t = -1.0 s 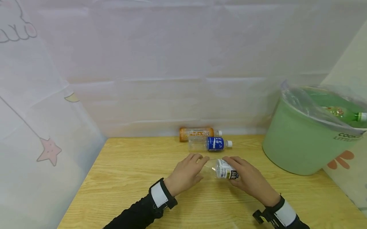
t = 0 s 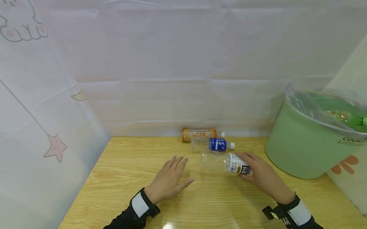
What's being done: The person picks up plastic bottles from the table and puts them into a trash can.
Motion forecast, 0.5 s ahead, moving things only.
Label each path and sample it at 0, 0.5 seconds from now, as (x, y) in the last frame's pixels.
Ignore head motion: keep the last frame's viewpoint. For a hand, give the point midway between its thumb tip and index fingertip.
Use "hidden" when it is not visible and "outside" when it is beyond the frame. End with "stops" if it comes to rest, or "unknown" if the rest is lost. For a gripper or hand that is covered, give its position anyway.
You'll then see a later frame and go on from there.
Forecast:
clear bottle with white label: (226, 164) (242, 150)
right hand: (242, 166) (256, 154)

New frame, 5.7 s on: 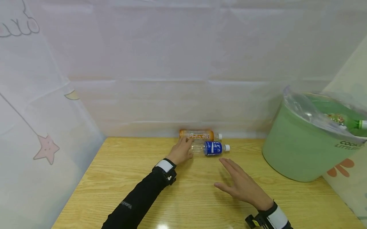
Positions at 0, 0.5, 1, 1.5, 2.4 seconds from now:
clear bottle with blue label: (208, 148) (204, 149) (213, 150) (227, 158) (226, 159)
left hand: (197, 148) (196, 147) (203, 146) (216, 155) (214, 156)
right hand: (222, 172) (225, 169) (235, 159) (237, 158) (235, 163)

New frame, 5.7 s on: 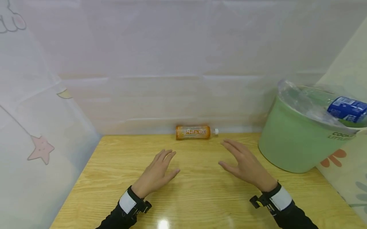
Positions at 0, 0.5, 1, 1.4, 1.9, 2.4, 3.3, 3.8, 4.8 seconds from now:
bottle with orange label: (196, 132) (196, 132) (196, 132) (196, 132) (196, 132) (196, 132) (198, 133) (203, 132) (217, 155)
left hand: (181, 161) (181, 164) (183, 154) (189, 139) (191, 133) (190, 135) (189, 135) (192, 135) (203, 156)
right hand: (225, 152) (214, 167) (215, 169) (215, 169) (216, 171) (215, 172) (222, 170) (227, 158) (224, 157)

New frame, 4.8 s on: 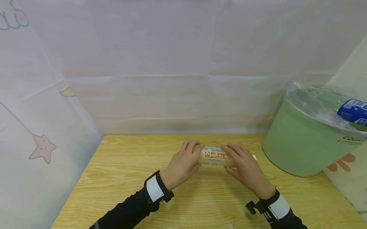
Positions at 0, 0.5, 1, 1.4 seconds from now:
bottle with orange label: (221, 156) (221, 156) (231, 146) (282, 120)
left hand: (206, 156) (202, 154) (202, 156) (231, 145)
right hand: (228, 159) (229, 157) (242, 148) (292, 123)

